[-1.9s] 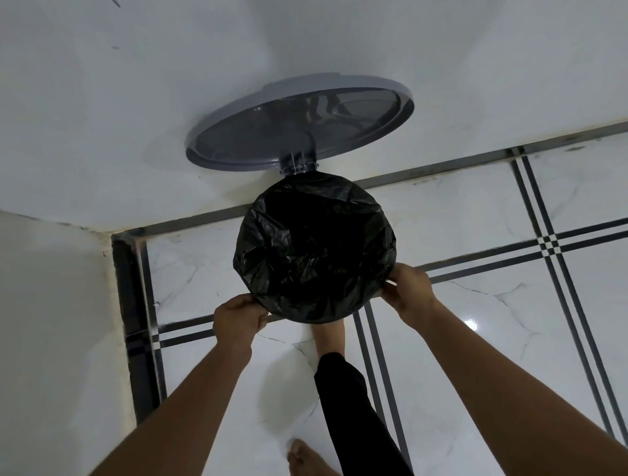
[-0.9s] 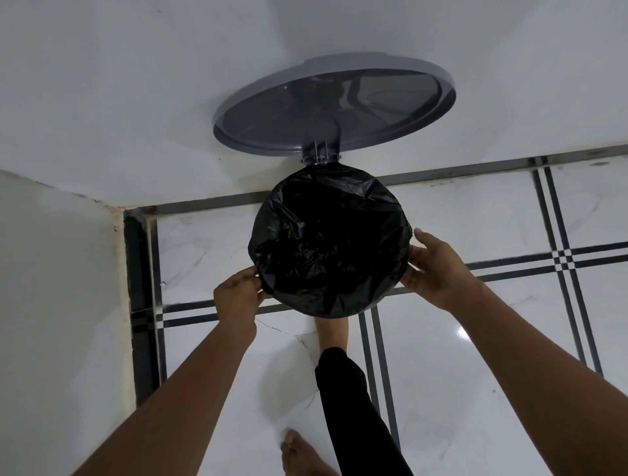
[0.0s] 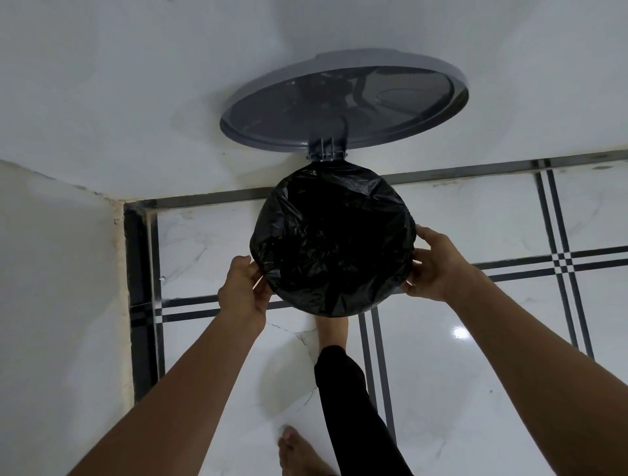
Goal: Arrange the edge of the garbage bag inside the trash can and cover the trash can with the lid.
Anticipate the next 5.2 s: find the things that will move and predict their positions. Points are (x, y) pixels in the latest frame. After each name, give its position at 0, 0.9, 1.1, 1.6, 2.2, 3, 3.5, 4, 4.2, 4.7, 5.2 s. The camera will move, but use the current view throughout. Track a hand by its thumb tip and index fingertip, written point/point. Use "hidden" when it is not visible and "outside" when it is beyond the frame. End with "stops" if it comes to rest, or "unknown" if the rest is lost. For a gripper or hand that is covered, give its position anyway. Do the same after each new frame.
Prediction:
black garbage bag: (333, 239) (342, 233) (342, 233) (341, 229) (334, 236) stops
left hand: (258, 259)/(264, 261) (264, 256)/(272, 254) (264, 256)/(270, 255) (263, 257)/(268, 258) (273, 197)/(275, 185) (281, 173)/(289, 180) (309, 162)/(303, 169) (279, 182)/(293, 172) (295, 179)/(294, 173) (284, 197)/(287, 176) (279, 191)/(284, 176)
right hand: (409, 228)/(392, 251) (312, 262)/(320, 253) (317, 262)/(324, 258) (318, 252)/(324, 248) (390, 182)/(382, 163) (366, 164)/(369, 172) (345, 160)/(353, 168) (376, 170)/(360, 168) (359, 173)/(359, 171) (371, 172)/(366, 169) (367, 170)/(367, 173)

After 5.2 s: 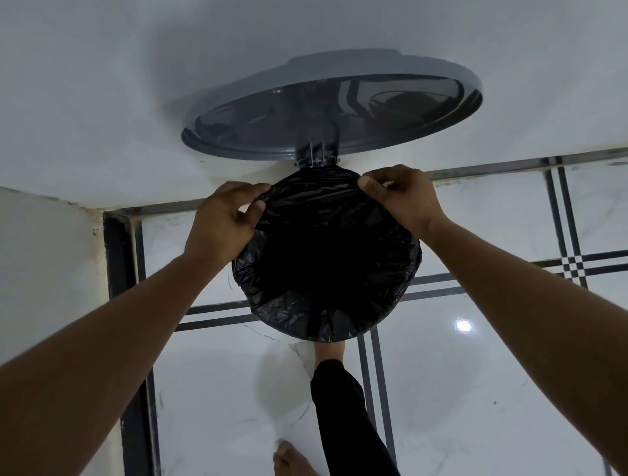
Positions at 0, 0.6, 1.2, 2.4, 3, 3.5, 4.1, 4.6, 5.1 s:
left hand: (263, 204)/(268, 186) (285, 172)/(283, 182) (244, 254)/(245, 252) (275, 333)/(270, 306) (295, 347)/(286, 313) (302, 343)/(295, 341) (250, 295)/(258, 294) (252, 307)/(258, 301) (249, 299)/(252, 287)
right hand: (361, 179)/(361, 181) (350, 166)/(359, 182) (410, 234)/(401, 224) (404, 288)/(398, 269) (401, 297)/(395, 274) (394, 311)/(393, 284) (411, 270)/(400, 269) (415, 270)/(404, 262) (408, 260)/(404, 260)

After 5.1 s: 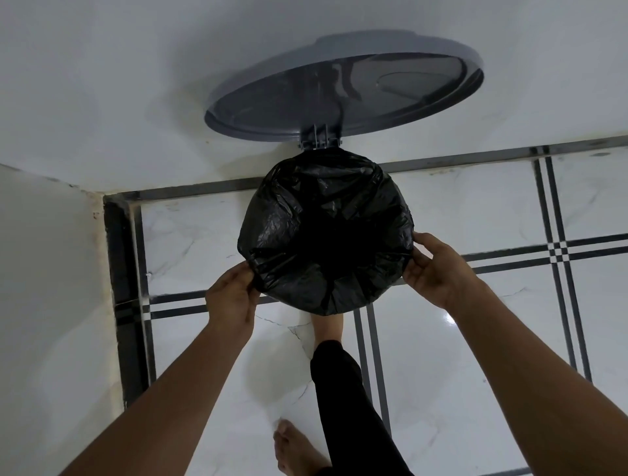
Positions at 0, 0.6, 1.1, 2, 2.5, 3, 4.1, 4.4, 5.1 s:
black garbage bag: (326, 232) (326, 232) (327, 231) (328, 232) (329, 230) (327, 216) (331, 222) (323, 233) (326, 231)
left hand: (254, 277)/(256, 265) (250, 254)/(257, 256) (256, 266)/(254, 264) (234, 252)/(261, 256) (243, 250)/(264, 253) (246, 249)/(266, 253) (230, 228)/(224, 231) (275, 192)/(275, 172) (265, 177)/(267, 187)
right hand: (406, 238)/(402, 239) (408, 233)/(399, 238) (409, 238)/(399, 242) (421, 244)/(408, 249) (297, 269)/(305, 271) (311, 236)/(318, 231) (317, 245)/(319, 243) (358, 192)/(342, 177) (354, 154)/(355, 165)

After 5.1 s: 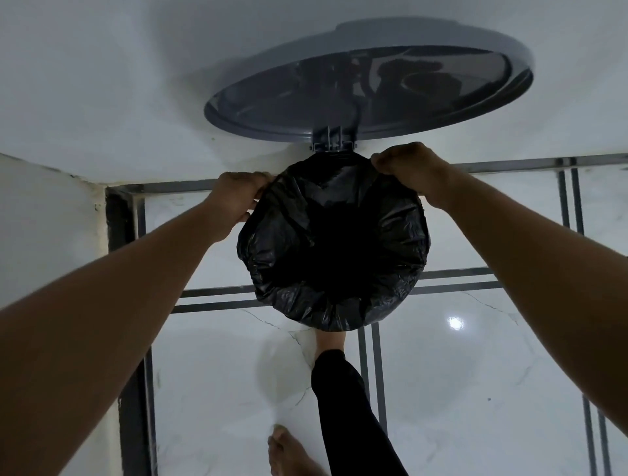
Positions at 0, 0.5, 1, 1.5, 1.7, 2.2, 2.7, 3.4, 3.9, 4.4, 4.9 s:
left hand: (273, 179)/(275, 190) (256, 187)/(267, 201) (246, 266)/(243, 257) (273, 300)/(270, 268) (286, 320)/(270, 272) (277, 307)/(274, 299) (259, 287)/(252, 277) (252, 275)/(263, 273) (254, 277)/(255, 280) (255, 268)/(260, 267) (256, 274)/(257, 267)
right hand: (370, 159)/(371, 171) (372, 153)/(374, 167) (426, 248)/(422, 242) (415, 272)/(408, 257) (402, 305)/(407, 264) (397, 299)/(403, 295) (422, 270)/(424, 265) (419, 260)/(407, 254) (427, 247)/(411, 252) (419, 258)/(416, 254) (428, 247)/(412, 260)

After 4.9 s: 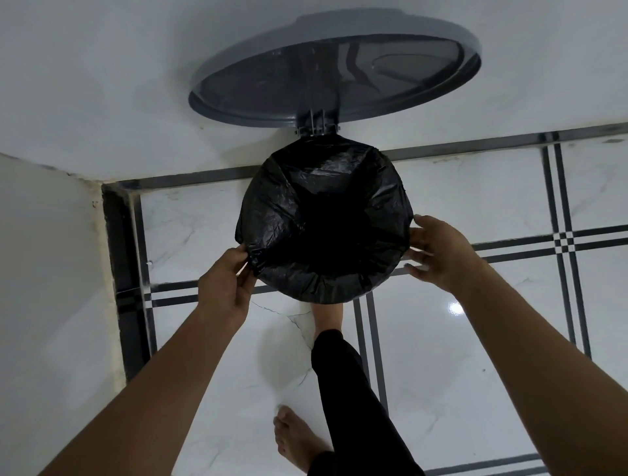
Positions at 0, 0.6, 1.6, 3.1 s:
black garbage bag: (325, 219) (325, 220) (325, 219) (331, 241)
left hand: (250, 255)/(250, 249) (247, 249)/(251, 252) (242, 241)/(259, 245) (307, 74)/outside
right hand: (412, 220)/(398, 235) (397, 179)/(392, 190) (418, 182)/(401, 199) (396, 53)/outside

